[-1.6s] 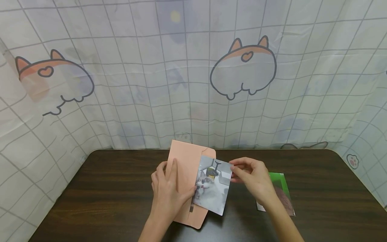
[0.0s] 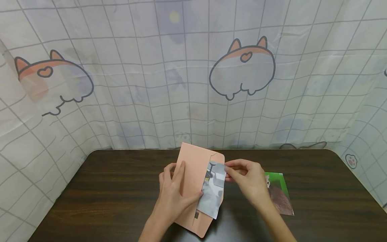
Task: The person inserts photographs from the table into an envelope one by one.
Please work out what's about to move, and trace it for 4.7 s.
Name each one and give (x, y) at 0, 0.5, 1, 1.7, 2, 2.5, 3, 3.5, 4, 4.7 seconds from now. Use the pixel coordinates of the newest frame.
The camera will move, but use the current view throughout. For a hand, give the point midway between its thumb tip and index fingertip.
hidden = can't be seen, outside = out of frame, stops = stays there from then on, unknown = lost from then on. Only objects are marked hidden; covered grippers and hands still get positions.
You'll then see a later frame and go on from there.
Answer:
pink envelope: (196, 188) (195, 187) (196, 188) (197, 188) (198, 188) (201, 189) (203, 190) stops
left hand: (192, 174) (191, 174) (192, 174) (193, 175) (194, 175) (196, 176) (198, 176) stops

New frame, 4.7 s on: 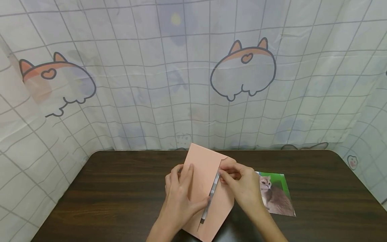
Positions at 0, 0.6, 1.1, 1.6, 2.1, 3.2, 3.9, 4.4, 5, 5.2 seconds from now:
pink envelope: (205, 192) (199, 191) (196, 190) (195, 189) (197, 191) (196, 191) stops
gray and white cat photo: (212, 192) (207, 191) (203, 190) (203, 189) (205, 191) stops
left hand: (200, 178) (195, 177) (193, 175) (192, 174) (194, 175) stops
right hand: (218, 169) (220, 166) (223, 163) (229, 158) (235, 157) (255, 159) (265, 161) (272, 165) (276, 172) (276, 174)

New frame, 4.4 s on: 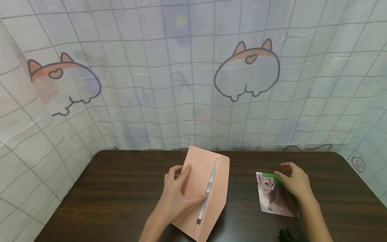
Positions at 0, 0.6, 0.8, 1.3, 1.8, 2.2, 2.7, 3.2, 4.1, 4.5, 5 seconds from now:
cat photo with green background: (276, 195) (276, 195) (276, 195) (273, 194) (270, 194) (270, 194) (269, 194) (267, 195) (264, 196) (262, 196) (259, 194)
right hand: (275, 166) (279, 173) (279, 175) (279, 177) (278, 178) (278, 179) (277, 179) (277, 180) (273, 175) (272, 173) (270, 171)

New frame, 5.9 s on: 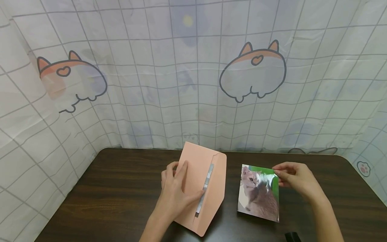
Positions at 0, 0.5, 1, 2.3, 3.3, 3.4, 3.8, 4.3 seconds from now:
cat photo with green background: (259, 192) (255, 192) (251, 192) (237, 199) (230, 204) (230, 204) (229, 205) (225, 206)
right hand: (270, 170) (268, 169) (264, 168) (249, 171) (240, 176) (239, 176) (238, 176) (235, 178)

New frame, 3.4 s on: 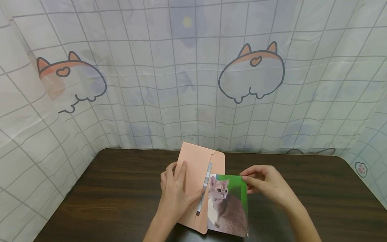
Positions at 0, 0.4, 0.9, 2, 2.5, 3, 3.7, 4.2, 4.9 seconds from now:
gray and white cat photo: (204, 186) (204, 186) (205, 185) (211, 172) (212, 169) (213, 166) hidden hidden hidden
cat photo with green background: (229, 204) (228, 205) (224, 206) (221, 205) (220, 201) (219, 199) (217, 197) stops
right hand: (238, 177) (237, 177) (234, 178) (232, 177) (233, 175) (234, 172) (231, 171) (229, 173) (226, 174)

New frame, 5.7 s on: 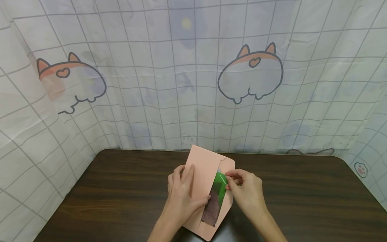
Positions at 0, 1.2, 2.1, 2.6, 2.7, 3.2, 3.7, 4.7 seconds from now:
pink envelope: (206, 192) (209, 193) (210, 192) (210, 192) (210, 192) (209, 193) (210, 194) (211, 200)
cat photo with green background: (215, 198) (214, 200) (214, 200) (214, 200) (214, 200) (214, 201) (215, 202) (220, 209)
left hand: (200, 178) (204, 179) (205, 179) (204, 179) (204, 179) (204, 180) (206, 181) (207, 188)

